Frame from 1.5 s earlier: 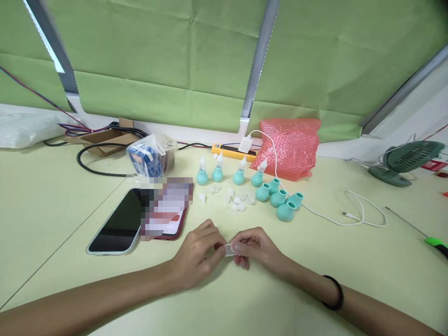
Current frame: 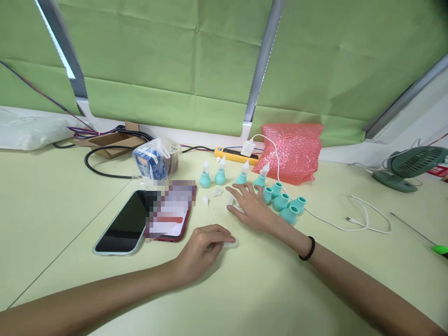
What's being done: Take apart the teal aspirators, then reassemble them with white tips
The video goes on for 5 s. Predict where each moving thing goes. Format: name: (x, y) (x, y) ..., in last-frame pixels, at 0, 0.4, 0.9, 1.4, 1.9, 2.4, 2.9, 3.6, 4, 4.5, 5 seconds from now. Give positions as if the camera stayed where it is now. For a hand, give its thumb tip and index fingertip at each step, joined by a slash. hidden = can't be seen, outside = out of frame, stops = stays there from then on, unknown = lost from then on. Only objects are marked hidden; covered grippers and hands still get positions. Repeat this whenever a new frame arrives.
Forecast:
teal aspirator bulb: (267, 195) (267, 195) (269, 197) (242, 241) (233, 253) (220, 245) (221, 244) (226, 248) (226, 248) (227, 250) (221, 248)
clear aspirator chamber: (231, 244) (232, 247) (229, 241) (232, 239) (235, 236) (245, 231) (246, 243) (245, 246) (244, 246) (245, 247) (240, 244)
left hand: (221, 241)/(238, 244) (224, 259)/(236, 260) (223, 246)/(236, 236) (224, 248)/(226, 240) (239, 265)/(234, 216) (227, 250)/(228, 237) (238, 252)/(236, 239) (239, 254)/(237, 244) (237, 253)/(238, 242) (237, 255)/(238, 244) (234, 251)/(237, 237)
right hand: (230, 206)/(227, 189) (253, 182)/(250, 171) (275, 194)/(271, 192) (230, 248)/(225, 226) (232, 243)/(230, 231) (243, 239)/(245, 234) (248, 251)/(241, 245) (240, 252)/(242, 259) (240, 248)/(244, 258) (240, 253)/(241, 263) (248, 210)/(247, 200)

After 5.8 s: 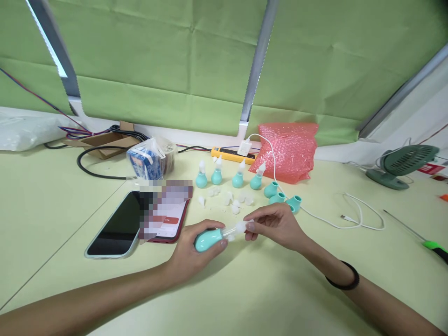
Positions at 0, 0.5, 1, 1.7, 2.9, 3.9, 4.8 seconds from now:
teal aspirator bulb: (208, 241) (208, 243) (207, 247) (206, 247) (239, 167) (226, 185) (227, 184)
clear aspirator chamber: (229, 233) (227, 237) (228, 239) (226, 238) (258, 162) (227, 175) (229, 175)
white aspirator tip: (242, 226) (240, 230) (239, 232) (236, 232) (270, 158) (229, 168) (230, 168)
left hand: (224, 242)/(224, 233) (223, 246)/(224, 233) (225, 247)/(226, 234) (222, 248)/(225, 234) (219, 249)/(228, 226) (214, 256)/(228, 252) (223, 276)/(223, 277)
right hand: (246, 229)/(242, 225) (246, 232)/(240, 228) (246, 235)/(240, 232) (241, 235)/(238, 237) (280, 156)/(277, 161) (228, 164)/(231, 162) (217, 225)/(210, 220)

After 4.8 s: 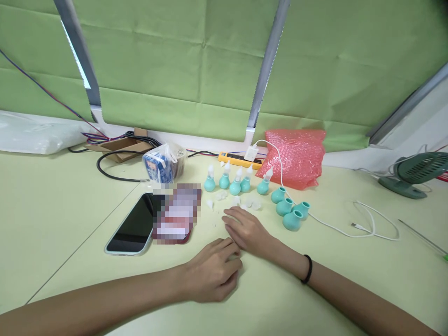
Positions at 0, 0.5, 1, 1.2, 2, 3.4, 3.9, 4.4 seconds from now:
clear aspirator chamber: (256, 205) (256, 205) (256, 205) (256, 205) (257, 211) (241, 240) stops
small clear inner tube: hidden hidden (232, 232) (232, 232) (230, 235) (236, 238) stops
left hand: (236, 274)/(236, 275) (231, 248)/(237, 248) (232, 234)/(233, 233) (232, 233)/(233, 234) (229, 237)/(232, 236) (235, 241)/(240, 236) (234, 238)/(247, 230) (235, 243)/(246, 230)
right hand: (229, 226)/(222, 221) (219, 234)/(219, 235) (234, 230)/(239, 225) (233, 229)/(238, 226) (261, 214)/(258, 208) (242, 247)/(237, 240) (243, 245)/(240, 236) (245, 244)/(241, 235)

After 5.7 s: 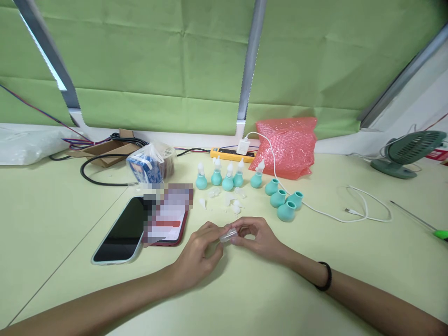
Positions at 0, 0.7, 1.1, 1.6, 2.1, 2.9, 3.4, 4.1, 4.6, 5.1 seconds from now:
teal aspirator bulb: (286, 211) (286, 211) (286, 211) (286, 211) (286, 211) (286, 211) (283, 213) (280, 215) (230, 236) (220, 241)
clear aspirator chamber: (229, 236) (223, 241) (222, 242) (223, 245) (223, 243) (222, 243) (219, 238) (218, 234) (219, 236) (225, 237)
left hand: (220, 244)/(238, 228) (233, 249)/(234, 240) (232, 250)/(234, 247) (234, 257)/(233, 246) (232, 252)/(234, 246) (233, 252)/(233, 247) (227, 244)/(229, 232) (224, 240)/(226, 227) (221, 245)/(226, 230) (228, 249)/(233, 228)
right hand: (231, 240)/(227, 231) (234, 242)/(225, 240) (234, 243)/(225, 244) (233, 246)/(226, 246) (233, 245)/(224, 243) (233, 245)/(224, 243) (256, 237)/(245, 209) (285, 212)/(289, 214) (232, 245)/(230, 233) (235, 243)/(227, 240)

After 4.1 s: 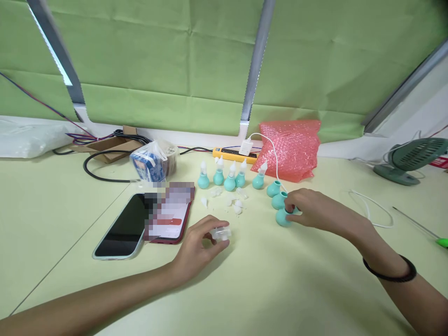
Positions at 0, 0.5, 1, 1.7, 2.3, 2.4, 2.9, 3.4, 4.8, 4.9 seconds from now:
teal aspirator bulb: (284, 217) (234, 236) (224, 240) (211, 245) (212, 247) (213, 247) (214, 248) (217, 252) stops
clear aspirator chamber: (221, 233) (223, 235) (229, 237) (233, 236) (234, 242) (234, 242) (235, 243) (235, 246) stops
left hand: (227, 240)/(230, 226) (225, 244)/(230, 229) (232, 249)/(238, 228) (224, 248)/(226, 231) (230, 254)/(229, 241) (230, 253)/(229, 242) (231, 253)/(229, 242) (232, 254)/(232, 243) stops
right hand: (289, 214)/(293, 216) (236, 245)/(234, 232) (239, 242)/(231, 240) (243, 241)/(235, 233) (242, 249)/(233, 240) (242, 249)/(232, 241) (237, 248)/(229, 245) (236, 245)/(232, 253) (241, 222)/(235, 202) (242, 222)/(234, 206)

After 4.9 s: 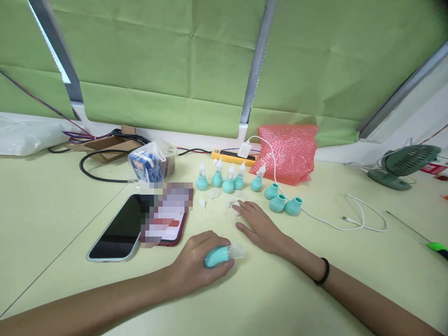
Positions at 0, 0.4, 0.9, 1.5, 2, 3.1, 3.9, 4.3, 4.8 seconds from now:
teal aspirator bulb: (217, 257) (214, 250) (212, 246) (209, 245) (210, 250) (217, 262) (251, 207) stops
clear aspirator chamber: (236, 251) (232, 245) (227, 238) (224, 237) (224, 242) (227, 259) (269, 194) (261, 196) (258, 196)
white aspirator tip: (236, 213) (238, 216) (240, 219) (237, 233) (236, 240) (238, 260) (278, 188) (264, 190) (259, 191)
left hand: (231, 259)/(233, 248) (229, 253)/(228, 241) (226, 246)/(227, 234) (228, 244)/(228, 236) (227, 249)/(228, 242) (231, 270)/(239, 256) (217, 245)/(227, 232) (218, 255)/(227, 261) (219, 263)/(228, 266)
right hand: (241, 224)/(233, 208) (242, 221)/(237, 214) (242, 225)/(240, 216) (239, 239)/(237, 229) (238, 248)/(239, 244) (242, 268)/(232, 259) (282, 186)/(278, 183) (262, 189)/(261, 187) (232, 208)/(225, 197)

